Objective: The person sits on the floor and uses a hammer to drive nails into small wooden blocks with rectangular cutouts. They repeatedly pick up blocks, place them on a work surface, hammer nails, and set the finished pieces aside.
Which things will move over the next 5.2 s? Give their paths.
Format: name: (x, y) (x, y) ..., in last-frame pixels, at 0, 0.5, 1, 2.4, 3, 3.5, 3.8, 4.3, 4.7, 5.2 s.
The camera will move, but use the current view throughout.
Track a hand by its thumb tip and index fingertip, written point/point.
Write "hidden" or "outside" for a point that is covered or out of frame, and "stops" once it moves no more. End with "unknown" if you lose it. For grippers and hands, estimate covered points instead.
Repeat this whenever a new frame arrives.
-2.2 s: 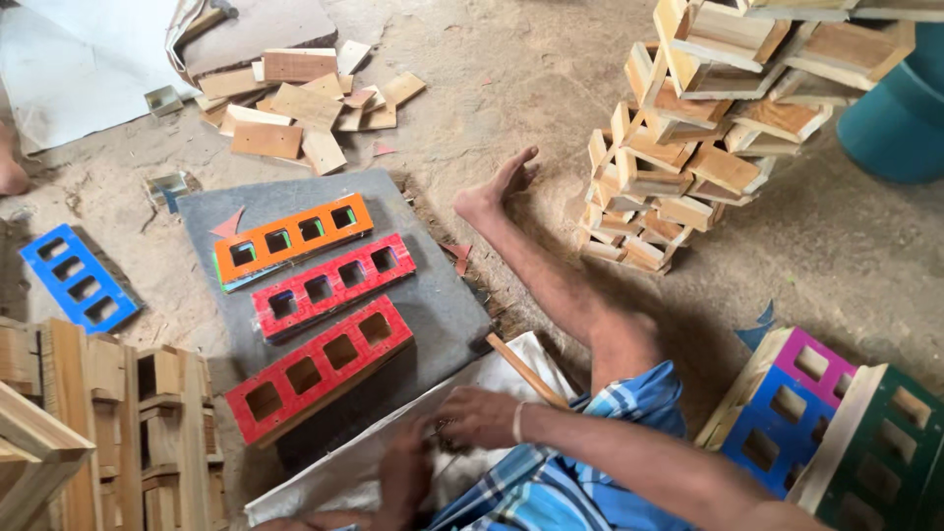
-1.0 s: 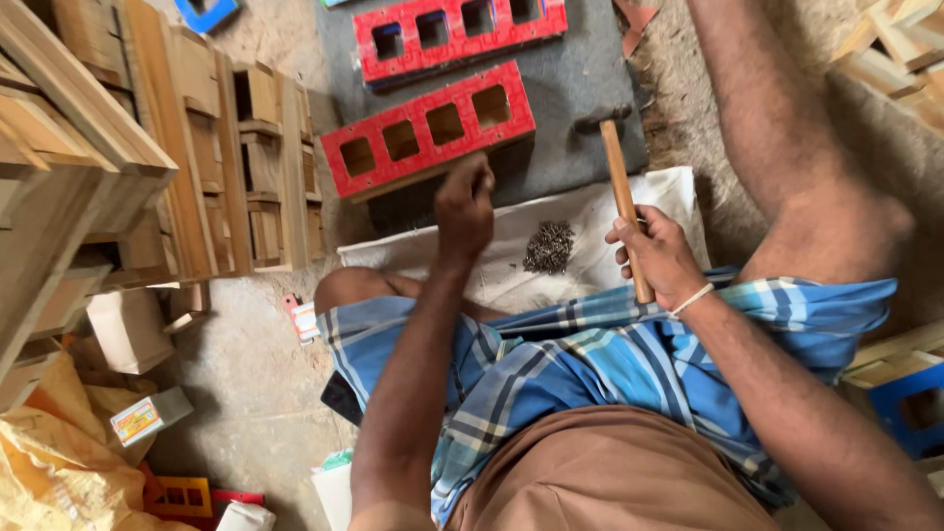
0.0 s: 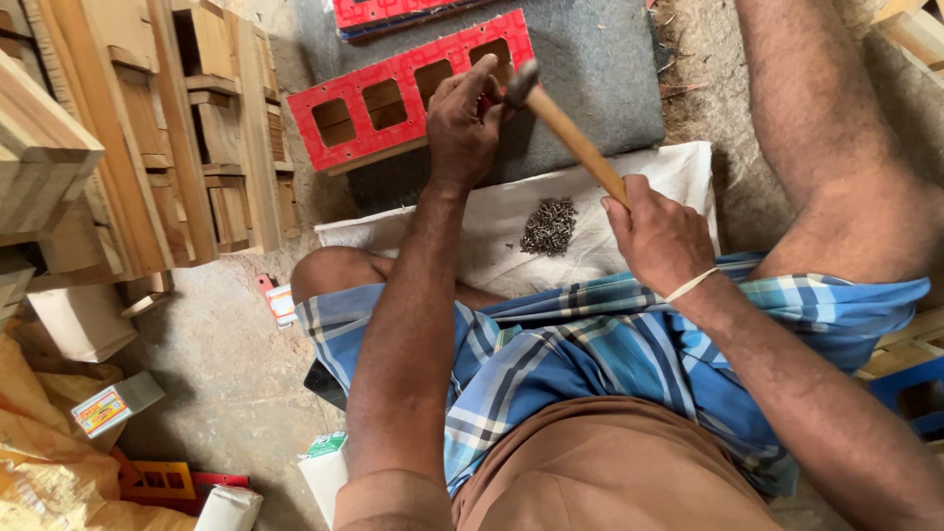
hammer with wooden handle: (575, 140) (582, 101) (621, 104) (624, 180) (631, 188) (585, 190) (518, 171) (562, 153) (515, 174) (523, 140)
left hand: (506, 106)/(495, 56) (472, 117)/(467, 34) (474, 116)/(467, 33) (551, 222)/(555, 215) (436, 158)/(426, 138) (453, 142)/(429, 107) (457, 143)/(423, 110) (417, 135)/(362, 117) (419, 133)/(371, 114) (424, 122)/(375, 105)
right hand: (609, 202)/(630, 192) (616, 180)/(639, 166) (620, 173)/(648, 154) (613, 226)/(622, 244) (631, 228)/(625, 241) (604, 247)/(606, 255) (559, 228)/(579, 220) (578, 216)/(589, 194) (548, 228)/(569, 194) (583, 184)/(607, 164)

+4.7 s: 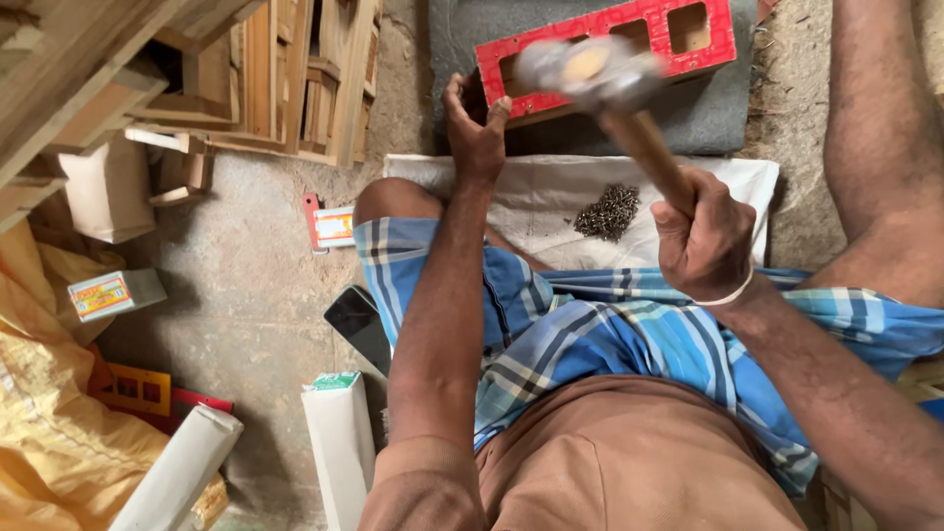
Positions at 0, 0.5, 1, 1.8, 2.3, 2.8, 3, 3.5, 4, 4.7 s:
hammer with wooden handle: (637, 133) (614, 121) (616, 120) (722, 195) (705, 189) (720, 158) (673, 139) (705, 176) (697, 170) (696, 167)
wooden box with red four-hole top: (605, 41) (605, 41) (605, 41) (611, 61) (525, 64) (543, 75) (523, 83) (519, 68) stops
left hand: (503, 96)/(459, 67) (513, 85)/(467, 59) (508, 89)/(465, 64) (614, 106)/(624, 13) (501, 47)/(476, 44) (559, 105)/(521, 37) (544, 105)/(530, 30) (564, 108)/(553, 2) (562, 119)/(574, 28) (585, 205)/(604, 188)
right hand: (650, 193)/(678, 165) (658, 176)/(686, 161) (645, 178)/(670, 170) (706, 243)/(697, 261) (682, 229)/(679, 247) (709, 219)/(711, 227) (678, 204)/(700, 206) (697, 222)/(683, 238) (681, 216)/(672, 233) (673, 216)/(672, 228)

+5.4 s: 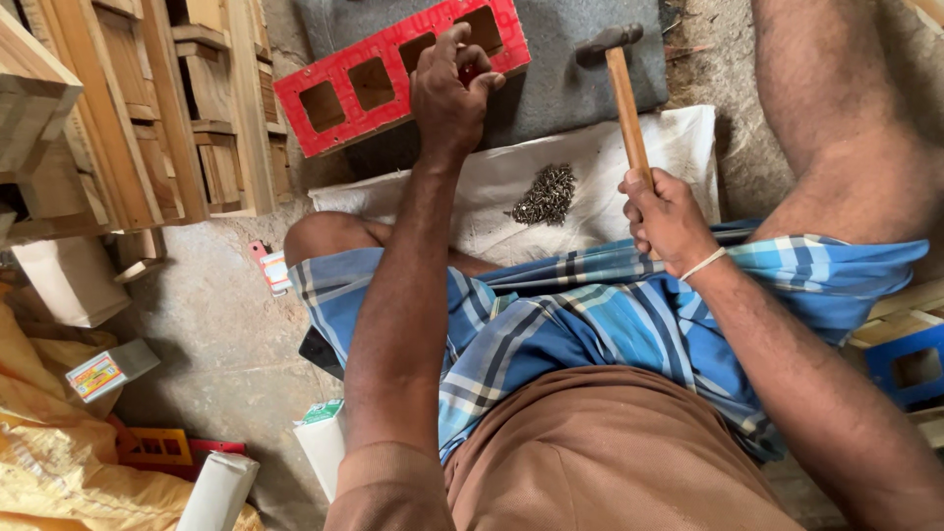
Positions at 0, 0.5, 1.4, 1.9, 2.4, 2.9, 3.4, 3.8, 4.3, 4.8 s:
hammer with wooden handle: (630, 125) (568, 120) (601, 79) (637, 151) (595, 142) (558, 129) (635, 166) (628, 161) stops
wooden box with red four-hole top: (401, 71) (401, 71) (401, 71) (434, 58) (508, 44) (530, 28) (500, 56) (482, 65) (477, 55) (477, 55)
left hand: (494, 72)/(468, 30) (498, 75)/(465, 31) (475, 94)/(450, 13) (371, 134)/(348, 49) (472, 120)/(424, 65) (475, 109)/(441, 60) (448, 140)/(398, 43) (433, 124)/(416, 44) (554, 187)/(558, 177) (434, 123)/(425, 100)
right hand: (630, 175)/(620, 195) (601, 181)/(626, 178) (626, 162)/(647, 149) (632, 208)/(637, 223) (616, 213)/(629, 198) (599, 196)/(620, 187) (637, 213)/(631, 229) (628, 210)/(623, 226) (620, 211)/(625, 223) (627, 209)/(626, 224)

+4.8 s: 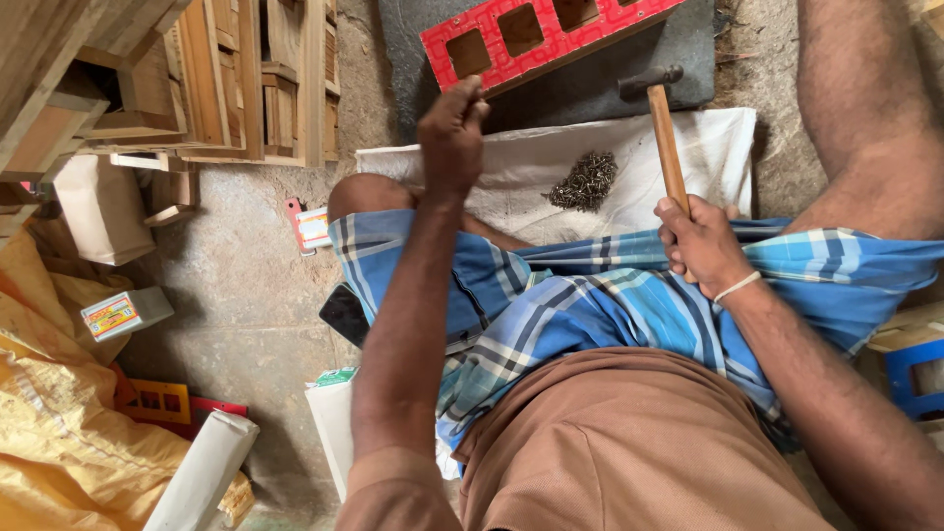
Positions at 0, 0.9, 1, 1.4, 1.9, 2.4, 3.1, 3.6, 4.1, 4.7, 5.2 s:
hammer with wooden handle: (668, 155) (564, 130) (583, 123) (559, 104) (636, 97) (656, 139) (686, 201) (686, 201) (686, 201) (717, 160) (713, 147)
wooden box with red four-hole top: (549, 27) (549, 27) (549, 27) (549, 27) (549, 27) (671, 133) outside outside stops
open wooden box: hidden hidden hidden hidden hidden hidden hidden hidden outside (547, 44) (542, 39)
left hand: (486, 102)/(482, 77) (499, 90)/(476, 54) (497, 92)/(465, 45) (477, 102)/(472, 52) (476, 98)/(475, 60) (634, 269)/(647, 230) (642, 293)/(648, 241) (511, 253)/(520, 216) outside (544, 104)/(547, 78) (569, 115)/(519, 25)
right hand: (662, 204)/(658, 220) (599, 185)/(622, 179) (615, 187)/(637, 183) (600, 165)/(619, 156) (649, 172)/(667, 174) (633, 107)/(641, 89) outside unknown

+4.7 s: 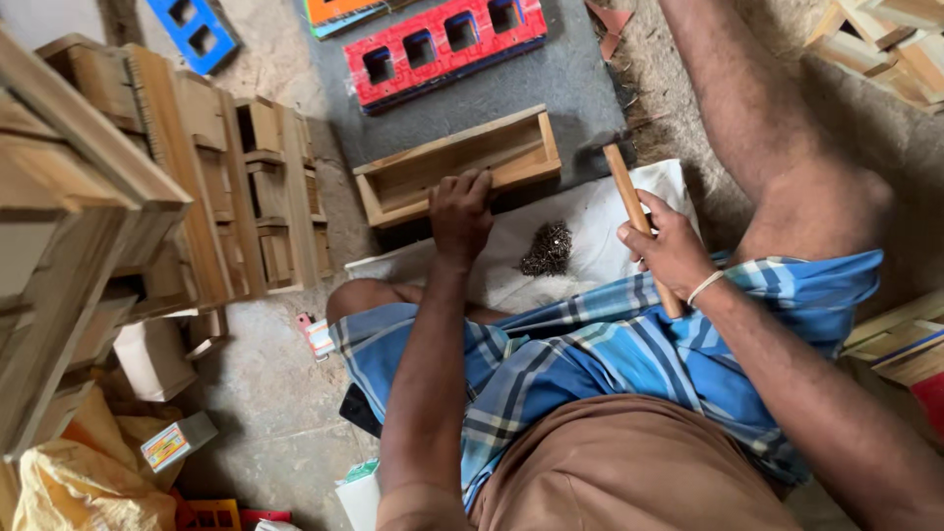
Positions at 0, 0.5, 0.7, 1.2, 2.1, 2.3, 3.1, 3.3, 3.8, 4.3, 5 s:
hammer with wooden handle: (636, 218) (629, 208) (642, 219) (642, 251) (642, 251) (642, 251) (641, 211) (638, 203) (632, 197) (623, 196) (558, 158)
open wooden box: (457, 165) (450, 157) (433, 164) stops
red four-hole panel: (444, 41) (444, 41) (444, 41) (436, 36) (435, 143) (417, 136) (427, 139) stops
left hand: (491, 192)/(489, 170) (514, 196)/(456, 134) (519, 190)/(456, 126) (395, 97)/(359, 87) (395, 208)/(375, 198) (380, 202)/(359, 193) (535, 252)/(535, 237) (556, 265)/(563, 255) (537, 250)/(546, 235) (494, 139)/(482, 111) (512, 144)/(489, 111)
right hand: (625, 233)/(632, 195) (636, 228)/(630, 230) (654, 230)/(651, 227) (537, 39)/outside (554, 144)/(554, 138) (534, 135)/(535, 129) (642, 260)/(654, 213) (618, 240)/(627, 208) (609, 234)/(620, 209) (641, 237)/(627, 234) (609, 213)/(630, 212)

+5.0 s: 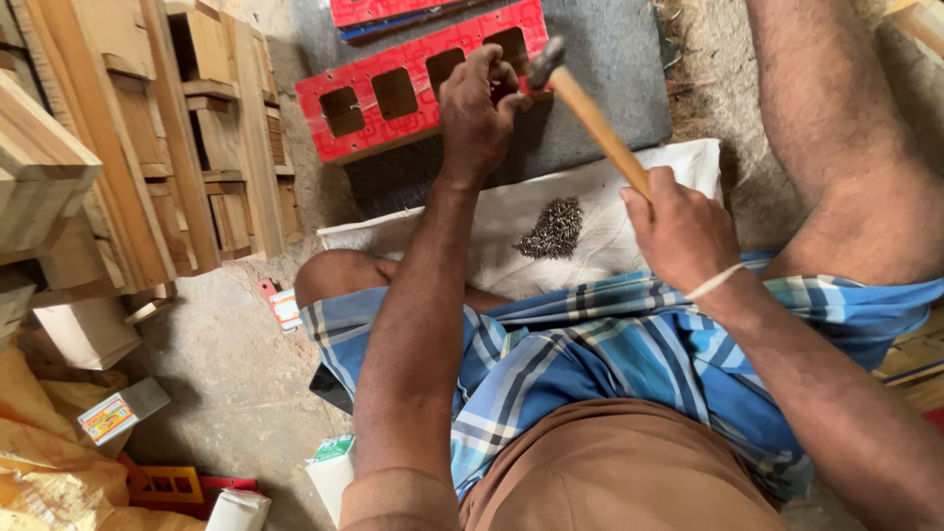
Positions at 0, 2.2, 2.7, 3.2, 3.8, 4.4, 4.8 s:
hammer with wooden handle: (602, 133) hidden hidden (566, 209) (470, 183) (524, 194) (522, 189)
left hand: (522, 94)/(501, 50) (576, 211)/(584, 183) (422, 138)/(411, 113) (436, 135)/(410, 97) (443, 132)/(411, 96) (425, 131)/(382, 95) (442, 135)/(419, 98)

